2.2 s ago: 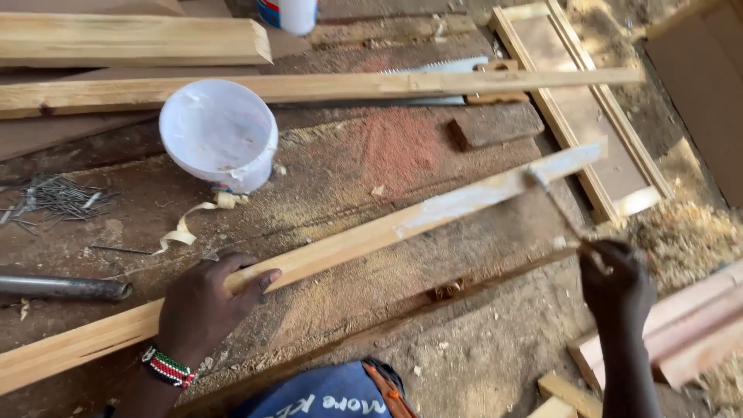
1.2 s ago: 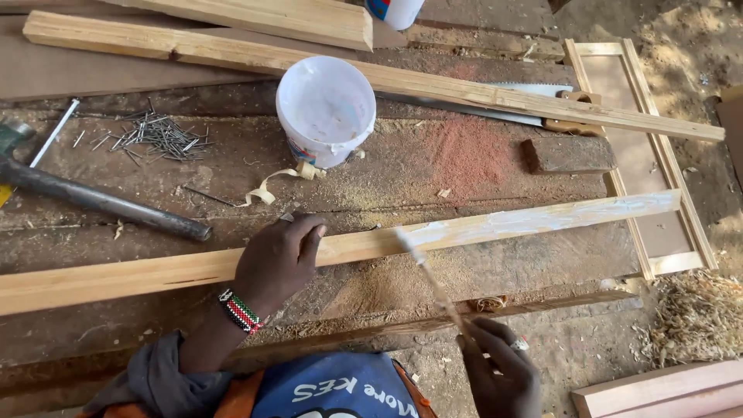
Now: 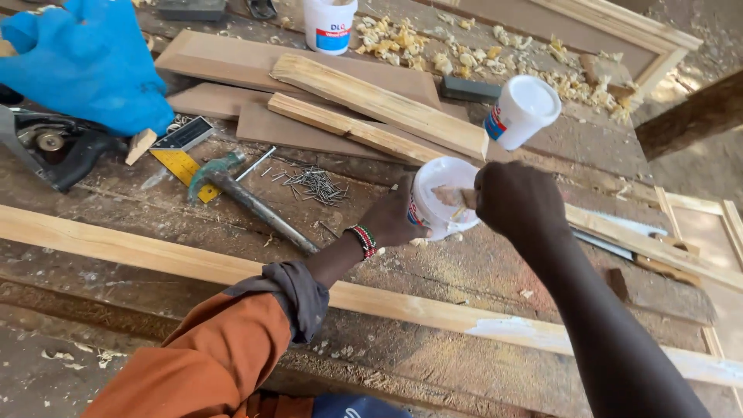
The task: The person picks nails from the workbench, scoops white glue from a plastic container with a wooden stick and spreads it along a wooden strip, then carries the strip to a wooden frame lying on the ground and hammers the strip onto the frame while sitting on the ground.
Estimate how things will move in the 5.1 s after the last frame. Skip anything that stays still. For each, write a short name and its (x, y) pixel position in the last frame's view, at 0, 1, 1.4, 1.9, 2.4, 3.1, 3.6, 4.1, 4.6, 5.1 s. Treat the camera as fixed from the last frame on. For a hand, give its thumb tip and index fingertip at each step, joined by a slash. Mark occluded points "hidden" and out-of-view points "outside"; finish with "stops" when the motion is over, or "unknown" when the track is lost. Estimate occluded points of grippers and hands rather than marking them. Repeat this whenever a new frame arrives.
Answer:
long mitred wooden strip: (383, 303) (383, 303) (383, 303) (383, 303) (383, 303) (383, 303) (383, 303) (383, 303) (383, 303) (345, 295)
flat wooden glue stick: (462, 197) (518, 221) (522, 232) (490, 217) (496, 230) (507, 269) (519, 286) (516, 251) (523, 366) (458, 393)
open white plastic glue tub: (442, 200) (448, 199) (464, 218) (469, 218) (472, 211) (445, 197) (440, 201) stops
left hand: (436, 231)/(420, 181) (444, 240)/(421, 170) (450, 247)/(448, 176) (448, 247)/(457, 179) (450, 238)/(459, 170) (437, 239)/(417, 163) (432, 241)/(403, 169) (369, 259)/(332, 215) (61, 306)/(79, 296) (105, 251)/(130, 253)
right hand: (483, 191)/(482, 197) (553, 238)/(549, 238) (563, 253)/(560, 251) (521, 248)/(515, 249) (530, 241)/(518, 236) (538, 303)/(532, 301) (545, 320)/(541, 317) (523, 300)/(519, 281) outside/(527, 404) outside

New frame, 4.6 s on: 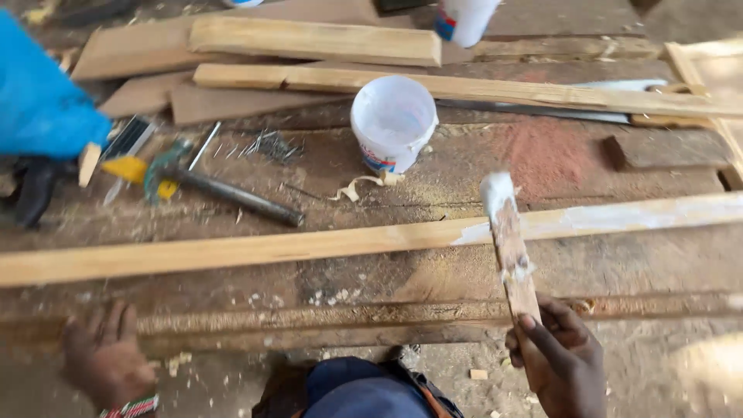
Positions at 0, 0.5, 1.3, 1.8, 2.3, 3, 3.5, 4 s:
long mitred wooden strip: (371, 240) (319, 250) (295, 253) (305, 254) (300, 253) (288, 253) stops
flat wooden glue stick: (514, 265) (454, 307) (329, 324) (405, 313) (432, 301) (389, 314) (218, 318) (177, 313)
left hand: (71, 333)/(88, 321) (86, 275)/(113, 271) (87, 275)/(109, 288) (90, 275)/(113, 288) (89, 275)/(111, 289) (85, 275)/(106, 292) (82, 276)/(107, 289) (94, 290)/(114, 281)
right hand: (523, 321)/(527, 299) (447, 360)/(463, 341) (347, 375)/(358, 355) (413, 369)/(434, 354) (425, 349)/(445, 334) (382, 369)/(400, 352) (235, 374)/(231, 351) (185, 365)/(194, 339)

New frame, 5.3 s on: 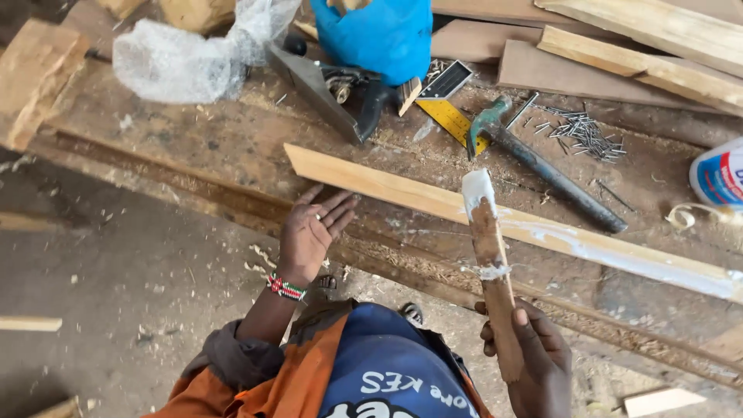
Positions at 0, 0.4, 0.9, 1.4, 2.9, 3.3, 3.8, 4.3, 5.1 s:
long mitred wooden strip: (540, 233) (490, 215) (469, 207) (438, 200) (430, 203) (421, 198) (425, 200) (430, 197) (468, 207)
flat wooden glue stick: (493, 272) (411, 250) (405, 247) (377, 231) (293, 192) (303, 210) (331, 215) (476, 270) (379, 231)
left hand: (318, 206)/(323, 186) (283, 170)/(292, 174) (281, 167)/(301, 157) (278, 164)/(300, 156) (266, 166)/(304, 163) (266, 161)/(286, 168) (262, 158)/(302, 165) (257, 155)/(277, 170) (261, 158)/(276, 170)
right hand: (517, 313)/(498, 301) (406, 303)/(422, 288) (406, 300)/(408, 290) (376, 276)/(372, 275) (301, 239)/(311, 229) (305, 261)/(315, 248) (324, 265)/(335, 260) (461, 311)/(470, 315) (384, 285)/(386, 282)

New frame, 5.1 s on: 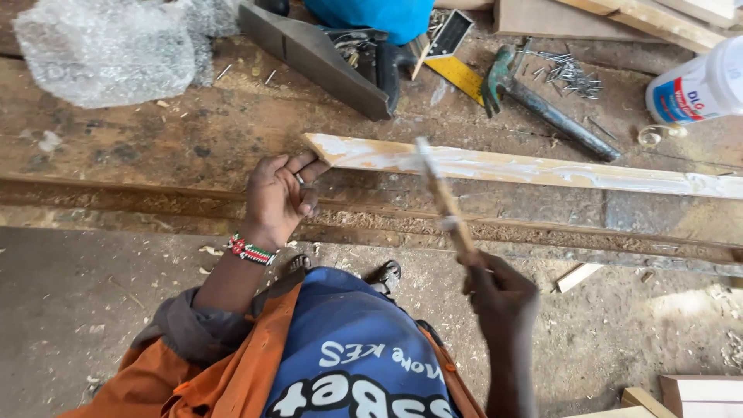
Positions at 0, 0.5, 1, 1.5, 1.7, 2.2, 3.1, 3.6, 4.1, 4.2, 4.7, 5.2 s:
long mitred wooden strip: (540, 172) (553, 170) (585, 179) (600, 179) (590, 179) (587, 179) (598, 178) (604, 179) (600, 184) (608, 183) (594, 180) (597, 184)
flat wooden glue stick: (448, 211) (613, 232) (668, 234) (732, 219) (716, 218) (689, 225) outside outside outside outside (694, 232) (587, 220)
left hand: (284, 158)/(308, 168) (292, 156)/(312, 163) (305, 157)/(309, 168) (318, 167)/(318, 170) (312, 166)/(311, 171) (305, 164)/(303, 172) (300, 162)/(295, 172) (303, 163)/(299, 182) (306, 168)/(299, 188) (308, 166)/(299, 192) (303, 166)/(301, 178) (320, 171)/(313, 178)
right hand: (475, 263)/(469, 259) (609, 276)/(604, 276) (675, 268)/(662, 269) outside/(729, 258) (731, 245)/(720, 254) (699, 261)/(692, 259) outside outside outside/(736, 277) outside/(728, 278) (697, 273)/(681, 285) (610, 267)/(603, 269)

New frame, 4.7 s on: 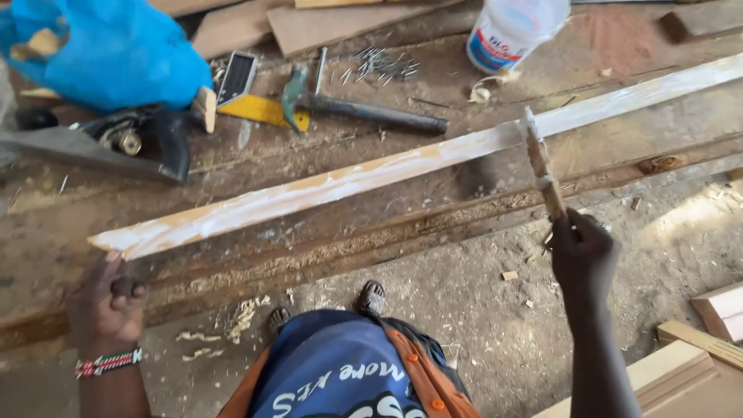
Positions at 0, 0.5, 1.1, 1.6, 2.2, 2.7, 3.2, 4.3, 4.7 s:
long mitred wooden strip: (447, 152) (432, 160) (414, 165) (367, 177) (341, 187) (327, 192) (324, 190) (310, 194) (302, 199)
flat wooden glue stick: (543, 173) (408, 205) (409, 198) (323, 231) (304, 226) (291, 236) (308, 238) (247, 269) (215, 253)
left hand: (118, 252)/(123, 264) (129, 253)/(131, 260) (131, 253)/(137, 245) (138, 254)/(139, 237) (136, 253)/(143, 237) (134, 252)/(145, 237) (133, 254)/(142, 238) (136, 254)/(143, 236) (139, 253)/(149, 236)
right hand: (560, 214)/(553, 232) (437, 248)/(435, 251) (420, 251)/(423, 243) (332, 279)/(334, 270) (310, 278)/(315, 267) (290, 284)/(292, 266) (307, 283)/(310, 266) (252, 312)/(253, 307) (216, 294)/(218, 285)

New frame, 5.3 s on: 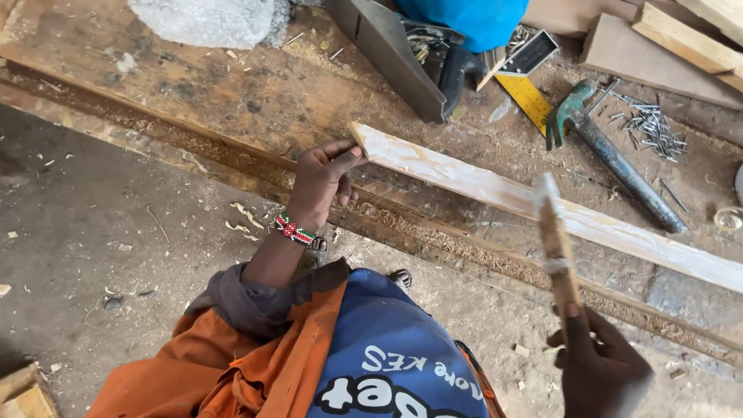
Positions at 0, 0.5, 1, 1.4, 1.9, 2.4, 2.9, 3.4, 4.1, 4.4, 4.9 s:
long mitred wooden strip: (563, 215) (565, 209) (588, 217) (620, 239) (668, 242) (660, 241) (700, 266) (717, 277) (692, 276) (643, 250) (632, 241)
flat wooden glue stick: (558, 258) (574, 260) (531, 245) outside outside outside stops
left hand: (360, 151)/(364, 142) (358, 148)/(363, 142) (357, 148)/(360, 142) (355, 152)/(356, 142) (359, 149)/(358, 138) (336, 140)/(335, 130) (315, 154)/(324, 145) (293, 135)/(285, 172) (522, 287)/(523, 284) (484, 265)/(491, 249) (469, 289)/(467, 273)
right hand: (572, 300)/(570, 297) (568, 312)/(577, 305) (541, 303)/(549, 293) outside outside outside outside outside outside outside outside

